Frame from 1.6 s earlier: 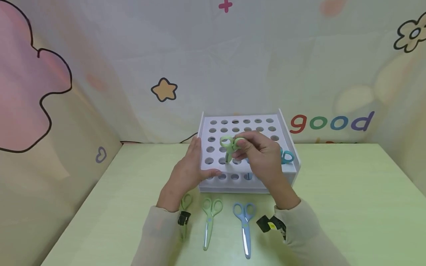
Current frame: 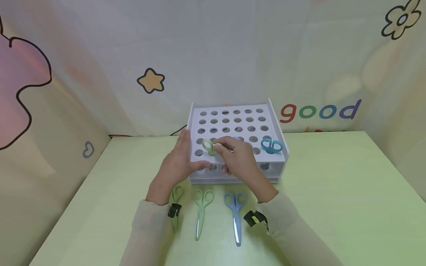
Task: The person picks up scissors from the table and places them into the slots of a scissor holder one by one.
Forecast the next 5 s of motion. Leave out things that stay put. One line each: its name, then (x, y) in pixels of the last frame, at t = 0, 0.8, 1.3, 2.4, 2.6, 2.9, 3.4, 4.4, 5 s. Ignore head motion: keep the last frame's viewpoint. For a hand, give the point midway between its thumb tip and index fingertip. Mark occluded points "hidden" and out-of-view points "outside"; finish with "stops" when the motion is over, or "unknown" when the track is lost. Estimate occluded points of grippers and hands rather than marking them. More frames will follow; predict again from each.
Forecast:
light blue scissors: (236, 213) (236, 213) (236, 213) (235, 215) (236, 216) (237, 216) (240, 207) (247, 198) (261, 175)
right hand: (215, 145) (222, 153) (242, 183) (239, 200) (240, 202) (244, 204) (247, 195) (247, 183) (265, 160)

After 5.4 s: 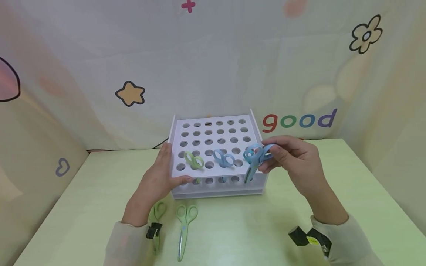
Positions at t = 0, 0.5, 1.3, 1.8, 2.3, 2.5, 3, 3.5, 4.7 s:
light blue scissors: (256, 161) (267, 138) (260, 131) (256, 136) (252, 141) (252, 141) stops
right hand: (265, 147) (280, 123) (270, 122) (263, 127) (257, 132) (257, 133) (255, 137) (254, 139) (262, 132)

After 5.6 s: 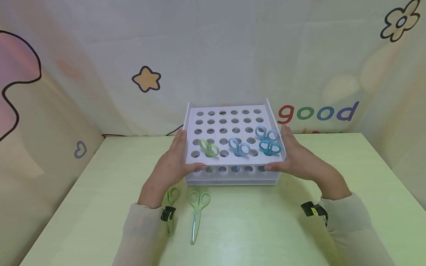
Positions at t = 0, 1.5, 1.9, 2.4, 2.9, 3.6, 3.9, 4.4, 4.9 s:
light green scissors: (197, 212) (197, 212) (197, 212) (197, 212) (197, 212) (201, 214) (210, 215) (214, 211) (214, 199)
left hand: (199, 146) (192, 158) (187, 162) (199, 184) (200, 192) (200, 199) (204, 203) (205, 202) (209, 191)

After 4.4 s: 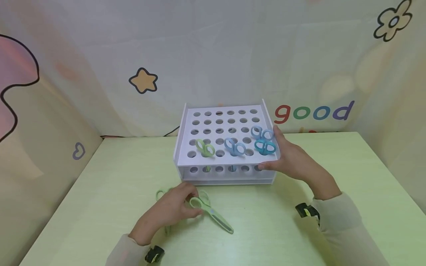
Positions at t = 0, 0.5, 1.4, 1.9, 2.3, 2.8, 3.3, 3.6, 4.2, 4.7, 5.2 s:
light green scissors: (210, 211) (210, 198) (199, 194) (206, 196) (201, 183) (201, 164) (209, 148) (218, 144) (220, 140) (218, 135) (218, 131)
left hand: (202, 201) (206, 191) (198, 182) (203, 178) (198, 165) (195, 152) (201, 140) (210, 138) (212, 132) (212, 130) (213, 125)

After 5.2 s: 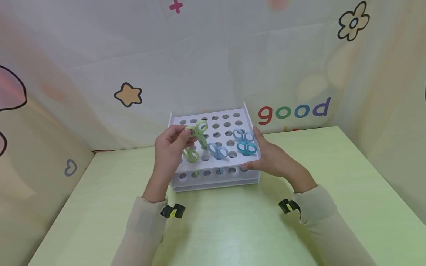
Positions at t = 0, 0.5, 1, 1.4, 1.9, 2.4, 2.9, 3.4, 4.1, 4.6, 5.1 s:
light green scissors: (200, 135) (202, 130) (206, 128) (214, 134) (218, 138) stops
left hand: (195, 131) (197, 126) (201, 123) (209, 127) (213, 130) (214, 134) (214, 135) (211, 131) (192, 129) (178, 139) (167, 151)

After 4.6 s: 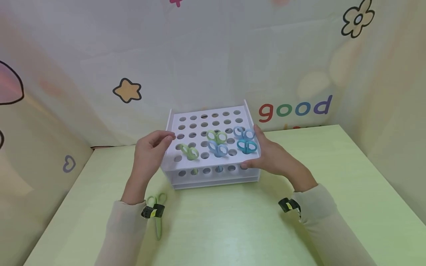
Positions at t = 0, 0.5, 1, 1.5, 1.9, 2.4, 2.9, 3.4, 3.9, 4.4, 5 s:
light green scissors: (158, 216) (158, 216) (158, 216) (158, 216) (158, 216) (158, 211) (164, 204) (161, 196) (155, 196) (150, 190) (144, 183)
left hand: (178, 137) (166, 148) (157, 164) (158, 184) (157, 195) (158, 199) (162, 192) (161, 183) (156, 177) (150, 171) (143, 165)

